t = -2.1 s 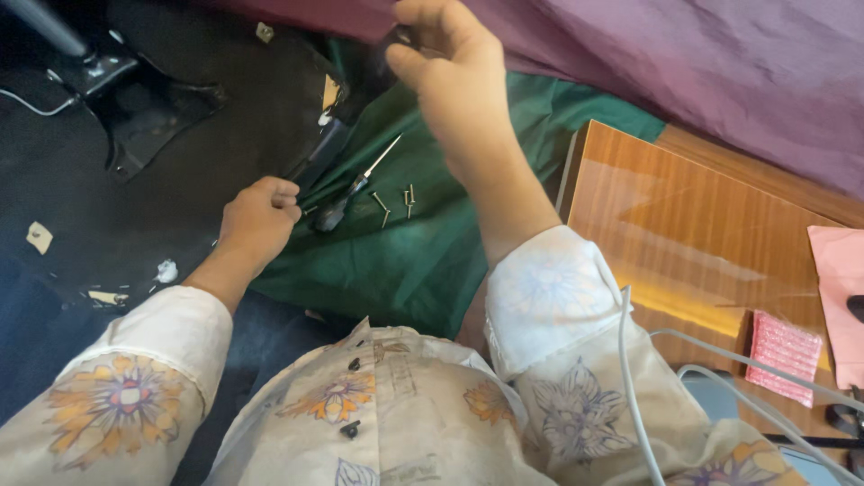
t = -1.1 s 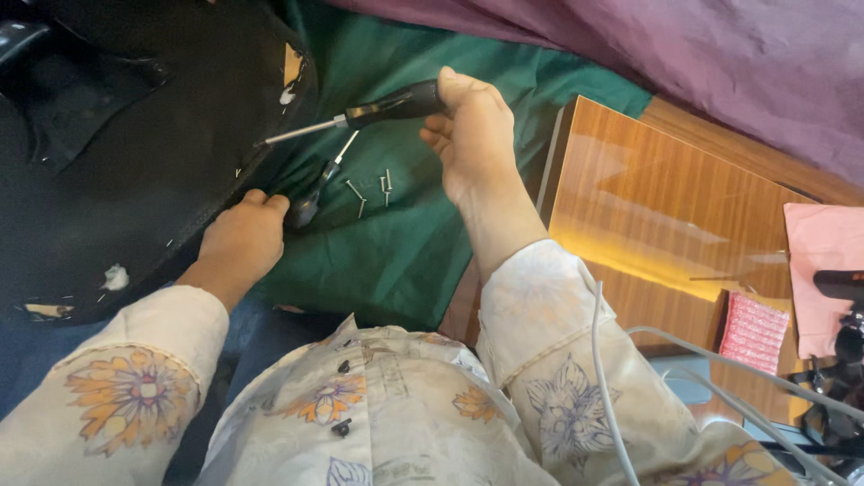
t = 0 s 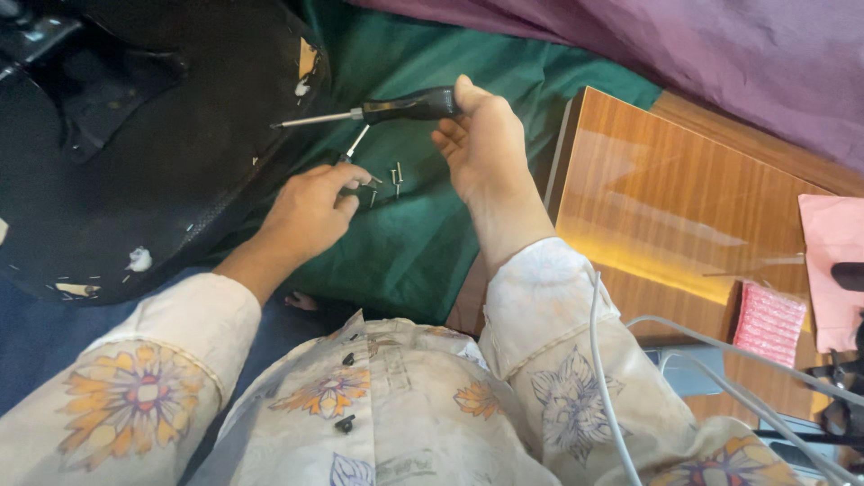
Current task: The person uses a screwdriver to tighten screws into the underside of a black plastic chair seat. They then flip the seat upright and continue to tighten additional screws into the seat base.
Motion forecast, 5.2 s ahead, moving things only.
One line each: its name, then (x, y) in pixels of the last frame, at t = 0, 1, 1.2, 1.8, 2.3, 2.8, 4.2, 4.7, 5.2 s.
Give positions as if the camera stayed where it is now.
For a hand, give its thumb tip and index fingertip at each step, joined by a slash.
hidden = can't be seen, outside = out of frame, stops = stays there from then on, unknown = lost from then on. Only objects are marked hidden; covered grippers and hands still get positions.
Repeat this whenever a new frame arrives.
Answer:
large black-handled screwdriver: (378, 111) (212, 163) (180, 191) outside outside outside outside outside outside
wheeled chair base with gas column and mounting plate: (30, 27) (30, 27) (30, 27) (30, 27) outside outside (528, 31) outside outside
left hand: (352, 199)/(364, 177) (165, 142)/(175, 146) (154, 155)/(159, 156) outside outside outside outside unknown
right hand: (466, 78)/(457, 83) (289, 185)/(275, 161) (256, 183)/(257, 178) outside outside outside outside outside outside

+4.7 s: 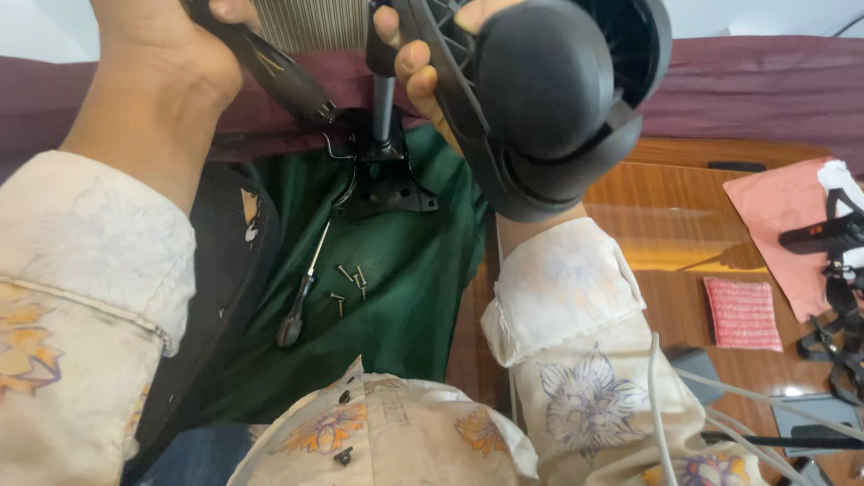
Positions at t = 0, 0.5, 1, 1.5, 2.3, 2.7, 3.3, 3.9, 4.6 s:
large black-handled screwdriver: (252, 71) (234, 86) (218, 210) (282, 188) (347, 179) (364, 218) (378, 236) (348, 251) (337, 213)
wheeled chair base with gas column and mounting plate: (383, 78) (360, 67) (436, 119) stops
black chair seat: (216, 283) (216, 283) (216, 283) (216, 283) (64, 270) (54, 279) (145, 283) (105, 280) (112, 292)
right hand: (517, 49)/(470, 37) (461, 49)/(424, 35) (211, 230)/(226, 229) (256, 204)/(264, 202) (324, 169)/(330, 172) (344, 230)/(347, 217) (356, 242)/(366, 231) (329, 265)/(336, 255) (317, 219)/(326, 217)

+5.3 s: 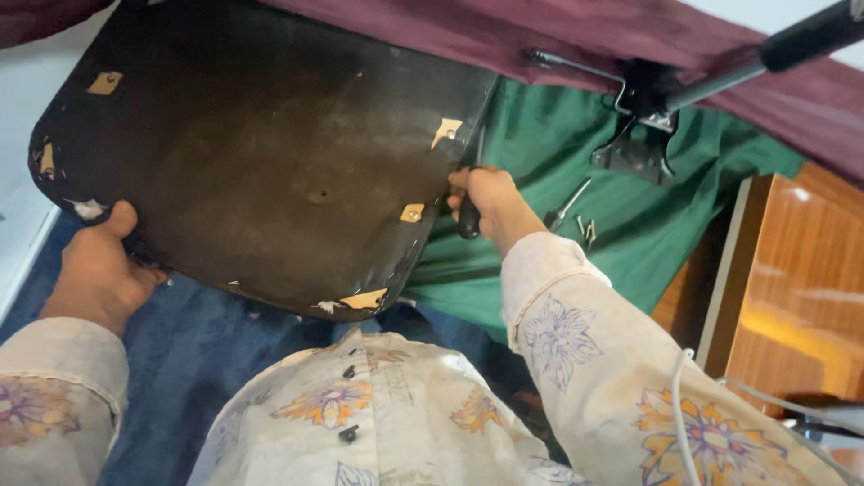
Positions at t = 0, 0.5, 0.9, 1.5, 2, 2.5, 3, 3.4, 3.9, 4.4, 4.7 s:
large black-handled screwdriver: (474, 182) (479, 166) (475, 213) (449, 227) (358, 211) (321, 224) (318, 210) (315, 210) (318, 208) (321, 207) (302, 191)
black chair seat: (270, 146) (272, 144) (257, 150) (251, 149) (200, 117) stops
left hand: (126, 206)/(132, 201) (119, 205)/(125, 195) (64, 162)/(84, 171) (112, 157)/(59, 121) (230, 220)/(199, 171) (284, 242)/(286, 207) (277, 249)/(292, 215) (270, 241)/(288, 211) (283, 249)/(303, 217) (284, 244)/(302, 212) (292, 236)/(298, 203)
right hand: (453, 173)/(460, 172) (462, 129)/(463, 143) (452, 188)/(458, 196) (429, 213)/(444, 209) (343, 236)/(361, 179) (316, 241)/(308, 211) (311, 224)/(305, 180) (314, 226)/(306, 175) (313, 226)/(300, 173) (316, 227)/(309, 174) (286, 206)/(283, 150)

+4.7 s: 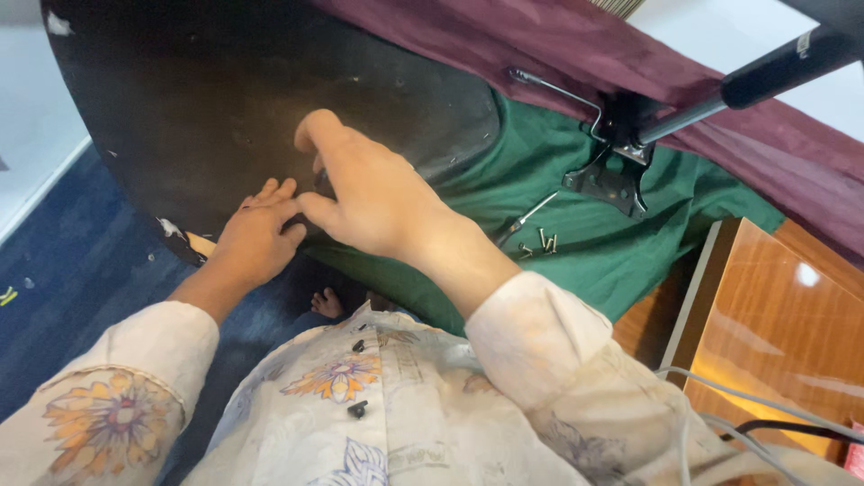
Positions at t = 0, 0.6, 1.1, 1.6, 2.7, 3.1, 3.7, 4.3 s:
large black-handled screwdriver: (327, 186) (306, 187) (300, 175) (307, 188) (305, 180) (305, 177) (305, 186) (300, 187)
left hand: (300, 228)/(308, 195) (331, 222)/(317, 228) (320, 235)/(314, 238) (321, 241)/(312, 248) (328, 225)/(322, 220) (331, 223)/(324, 216) (329, 226)/(321, 221) (320, 225)/(314, 222)
right hand: (309, 201)/(310, 144) (276, 188)/(307, 156) (262, 186)/(313, 162) (275, 194)/(315, 182) (292, 177)/(306, 151) (277, 164)/(310, 148) (284, 169)/(313, 155) (289, 200)/(291, 156)

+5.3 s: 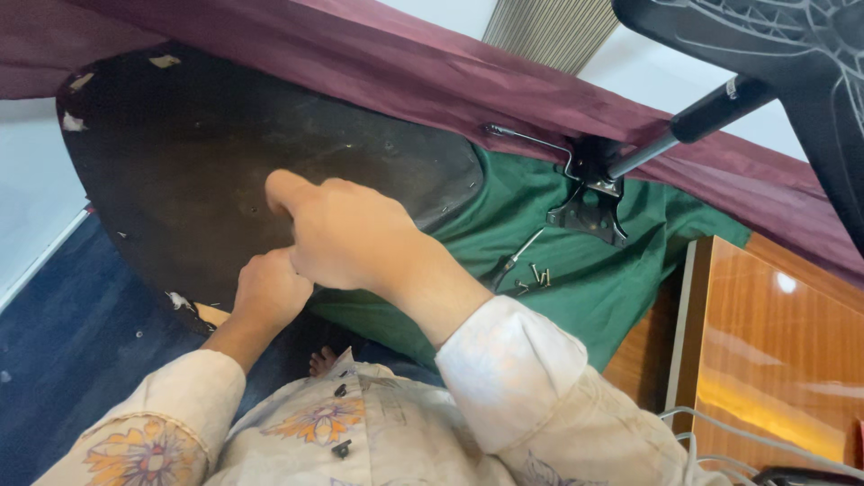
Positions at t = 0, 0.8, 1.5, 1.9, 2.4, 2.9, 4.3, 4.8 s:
large black-handled screwdriver: (297, 234) (315, 232) (302, 248) (296, 239) (294, 235) (301, 239) (306, 242) (302, 248)
left hand: (309, 269)/(311, 259) (328, 275)/(321, 267) (324, 271)/(314, 259) (321, 251)/(310, 236) (304, 254)/(312, 231) (324, 250)/(324, 233) (322, 253)/(313, 236) (324, 259)/(314, 246)
right hand: (289, 244)/(286, 205) (289, 220)/(322, 205) (293, 264)/(297, 246) (281, 233)/(299, 212) (279, 240)/(286, 222) (289, 238)/(298, 215) (303, 263)/(303, 228) (299, 262)/(293, 234)

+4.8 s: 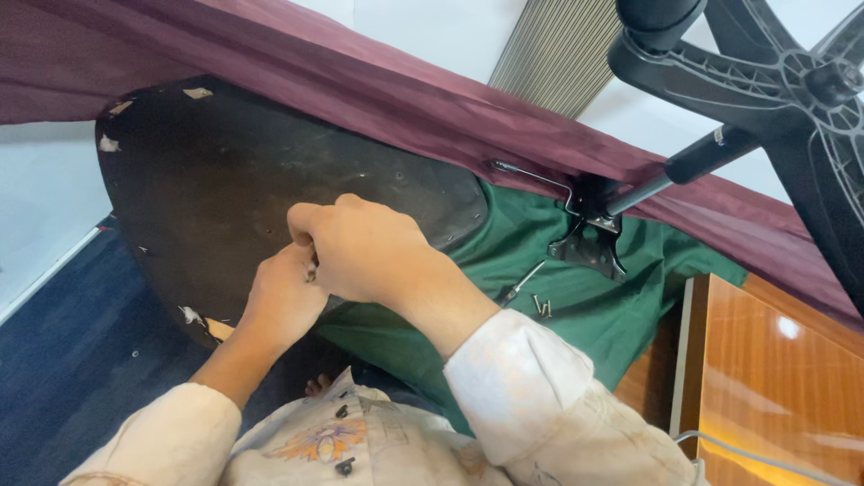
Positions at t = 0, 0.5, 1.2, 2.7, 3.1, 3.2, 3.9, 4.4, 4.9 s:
large black-handled screwdriver: (315, 257) (318, 251) (317, 242) (301, 237) (319, 238) (327, 232) (334, 239) stops
left hand: (335, 268)/(326, 255) (344, 266)/(333, 254) (333, 258)/(337, 241) (320, 248)/(318, 235) (341, 257)/(342, 238) (343, 250)/(345, 231) (351, 262)/(340, 254) stops
right hand: (312, 271)/(308, 243) (317, 269)/(316, 235) (309, 245)/(330, 219) (289, 245)/(282, 216) (314, 236)/(322, 213) (310, 229)/(327, 205) (325, 230)/(342, 217) (324, 224)/(340, 204) (325, 224)/(349, 205)

